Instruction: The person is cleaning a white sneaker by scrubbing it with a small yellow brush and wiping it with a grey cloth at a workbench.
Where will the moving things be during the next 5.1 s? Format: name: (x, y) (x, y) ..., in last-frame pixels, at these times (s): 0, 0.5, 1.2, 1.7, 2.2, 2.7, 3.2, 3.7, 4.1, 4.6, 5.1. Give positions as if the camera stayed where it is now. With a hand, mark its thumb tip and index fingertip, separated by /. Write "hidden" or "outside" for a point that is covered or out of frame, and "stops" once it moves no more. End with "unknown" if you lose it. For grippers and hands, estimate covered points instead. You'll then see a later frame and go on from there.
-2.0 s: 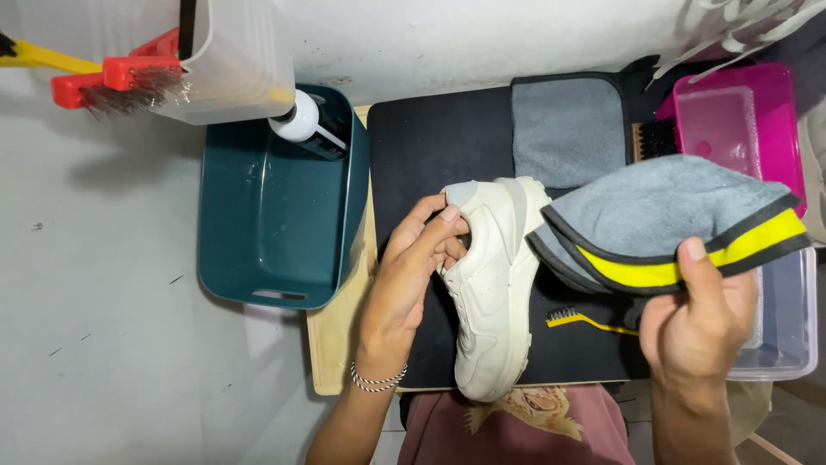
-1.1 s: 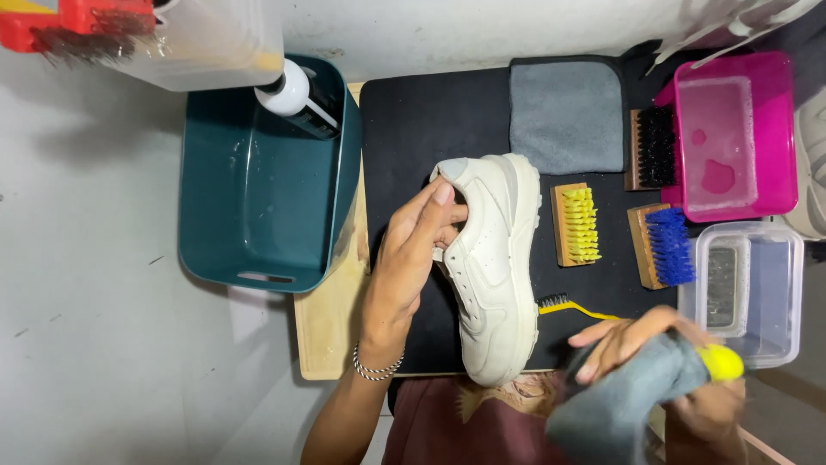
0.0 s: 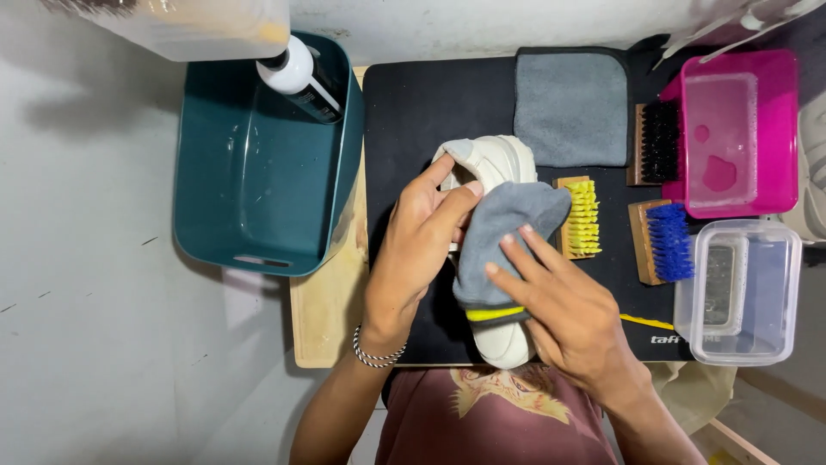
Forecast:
white sneaker with grey stripes: (488, 245) (492, 238) (479, 227) (473, 231) (468, 218) (464, 200) (477, 199) (467, 194) (460, 191) (452, 199) (469, 243)
grey and yellow cloth: (506, 248) (572, 402) (530, 305) (657, 244) (501, 295) (523, 328) (585, 224) (551, 343) (694, 272) (692, 213) (644, 120)
left hand: (480, 185)/(491, 164) (470, 178)/(470, 145) (456, 163)/(456, 130) (434, 156)/(440, 135) (465, 168)/(468, 127) (473, 143)/(419, 98) (473, 134)/(457, 102) (445, 133)/(433, 102) (423, 135)/(401, 104) (406, 144)/(395, 117) (426, 180)/(448, 182)
right hand: (533, 299)/(493, 269) (637, 389)/(590, 400) (580, 347)/(532, 334) (693, 269)/(703, 220) (541, 330)/(515, 331) (574, 339)/(550, 350) (578, 252)/(606, 225) (585, 337)/(598, 336) (737, 295)/(769, 267) (718, 239)/(768, 185) (674, 135)/(698, 84)

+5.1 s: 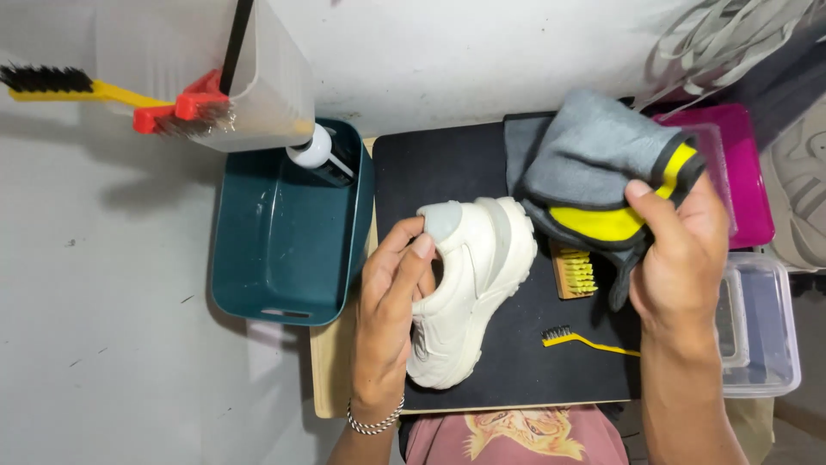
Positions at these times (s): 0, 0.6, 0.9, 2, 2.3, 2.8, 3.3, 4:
white sneaker with grey stripes: (467, 287) (485, 295) (548, 268) (471, 320) (459, 319) (481, 316) (482, 299) (480, 316)
grey and yellow cloth: (607, 174) (547, 324) (744, 288) (646, 236) (652, 172) (595, 136) (541, 163) (541, 163)
small yellow long-handled brush: (596, 345) (596, 345) (596, 345) (596, 345) (596, 345) (596, 345) (596, 345) (597, 374)
left hand: (426, 236)/(446, 235) (481, 267)/(507, 248) (542, 351)/(516, 276) (447, 408)/(405, 393) (400, 372)/(379, 372) (414, 357)/(398, 362) (414, 338)/(404, 341) (408, 346)/(400, 348)
right hand: (632, 186)/(645, 144) (636, 410)/(570, 359) (818, 277)/(773, 261) (698, 222)/(671, 190) (680, 178)/(682, 138) (614, 144)/(631, 131) (604, 213)/(609, 192) (592, 381)/(594, 370)

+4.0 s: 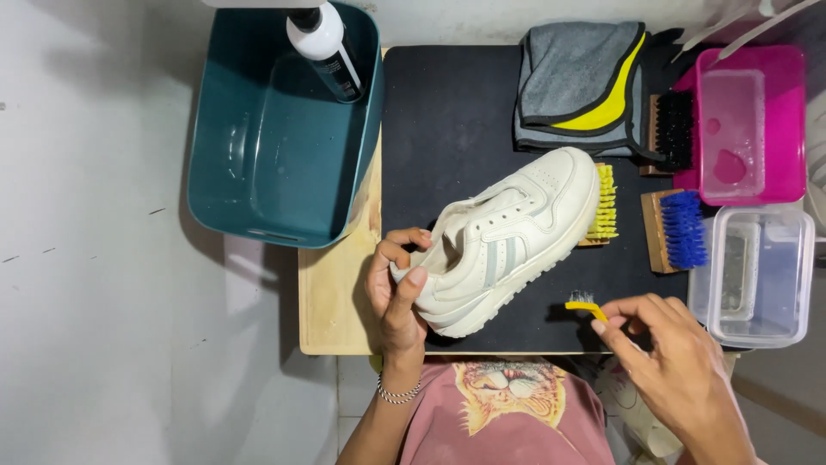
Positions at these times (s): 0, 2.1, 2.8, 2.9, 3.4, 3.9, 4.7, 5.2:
white sneaker with grey stripes: (503, 243) (509, 247) (529, 246) (526, 244) (527, 244) (528, 245) (531, 245) (538, 249)
small yellow long-handled brush: (609, 318) (736, 269) (588, 276) (575, 291) (577, 304) (574, 296) (586, 282) (580, 304)
left hand: (421, 271)/(409, 275) (438, 259)/(455, 265) (476, 284)/(476, 292) (472, 284)/(472, 291) (479, 286)/(468, 298) (473, 290)/(466, 302) (480, 296)/(471, 308) (491, 302)/(487, 315)
right hand: (605, 324)/(606, 314) (746, 280)/(739, 260) (543, 279)/(545, 284) (522, 302)/(521, 298) (525, 307)/(526, 305) (516, 304)/(516, 301) (521, 298)/(532, 290) (532, 317)/(524, 317)

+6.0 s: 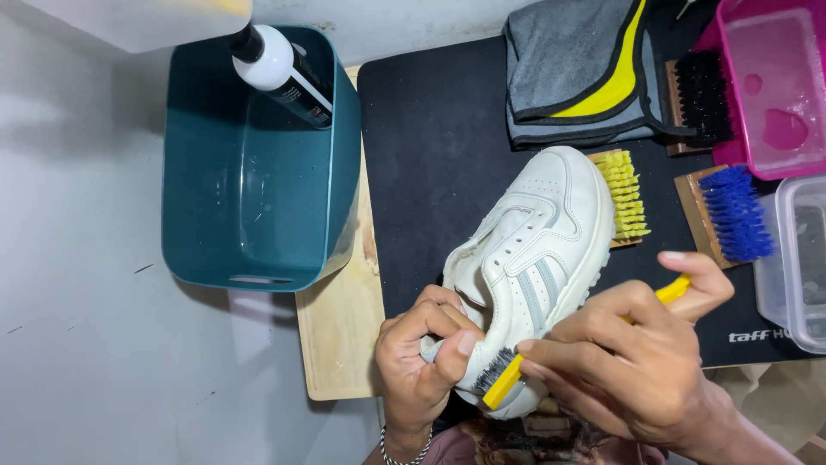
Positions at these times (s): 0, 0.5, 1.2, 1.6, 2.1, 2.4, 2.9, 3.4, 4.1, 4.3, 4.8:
small yellow long-handled brush: (587, 336) (588, 342) (600, 327) (598, 305) (594, 298) (587, 304) (601, 306) (595, 296) (570, 321) (569, 338) (570, 339)
left hand: (473, 333)/(471, 347) (474, 334)/(474, 349) (476, 334)/(473, 350) (472, 339)/(469, 355) (470, 341)/(464, 356) (471, 341)/(464, 360) (467, 337)/(465, 354) (466, 338)/(459, 356) (463, 344)/(459, 360) (462, 347)/(461, 364) (463, 340)/(468, 357)
right hand: (534, 350)/(531, 354) (530, 357)/(529, 357) (532, 344)/(535, 345) (536, 318)/(545, 322) (543, 297)/(553, 318) (532, 310)/(547, 326) (540, 316)/(550, 320) (539, 300)/(549, 314) (513, 330)/(526, 340) (515, 343)/(526, 361) (521, 351)/(527, 367)

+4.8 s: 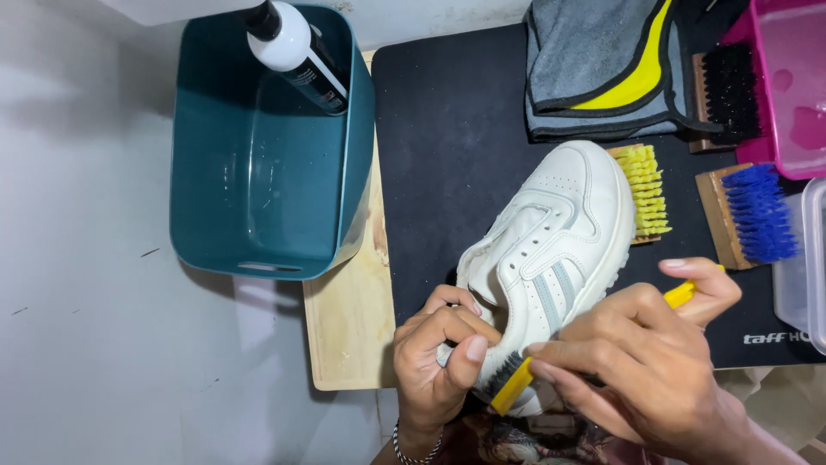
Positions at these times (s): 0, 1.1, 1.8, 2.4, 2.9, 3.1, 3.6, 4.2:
white sneaker with grey stripes: (547, 265) (544, 288) (551, 294) (549, 293) (555, 292) (553, 294) (557, 291) (552, 286)
small yellow long-handled brush: (595, 336) (682, 343) (640, 340) (645, 288) (643, 304) (667, 287) (645, 306) (635, 315)
left hand: (481, 334)/(484, 352) (522, 343)/(498, 361) (530, 347)/(503, 367) (520, 342)/(501, 362) (526, 345)/(509, 364) (521, 344)/(503, 365) (523, 339)/(502, 364) (511, 332)/(494, 359)
right hand: (543, 347)/(547, 363) (595, 432)/(565, 369) (599, 451)/(559, 399) (564, 319)/(555, 346) (586, 333)/(562, 363) (594, 283)/(581, 335) (593, 333)/(558, 361) (586, 332)/(551, 352)

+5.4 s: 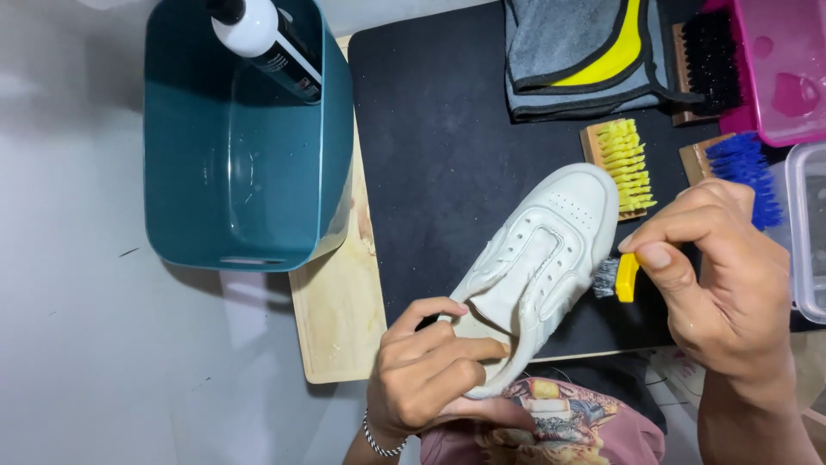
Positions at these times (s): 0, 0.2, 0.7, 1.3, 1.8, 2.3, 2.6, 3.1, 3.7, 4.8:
white sneaker with grey stripes: (532, 278) (524, 272) (509, 263) (513, 268) (510, 265) (508, 261) (504, 254) (499, 248) (493, 251) (484, 247)
small yellow long-handled brush: (658, 256) (628, 271) (607, 286) (575, 314) (594, 267) (589, 270) (591, 271) (570, 277) (631, 254) (636, 252)
left hand: (529, 416)/(469, 386) (513, 391)/(452, 370) (461, 314)/(452, 323) (468, 319)/(470, 315) (457, 329)/(471, 305) (454, 330)/(471, 305) (456, 330)/(470, 304) (447, 329)/(461, 299) (429, 318)/(443, 287) (435, 300)/(438, 321)
right hand: (644, 243)/(635, 248) (607, 269)/(601, 271) (564, 300)/(564, 309) (499, 329)/(512, 320) (528, 290)/(537, 272) (530, 282)/(540, 279) (510, 291)/(531, 285) (502, 296)/(513, 296) (592, 256)/(603, 261) (604, 260)/(611, 261)

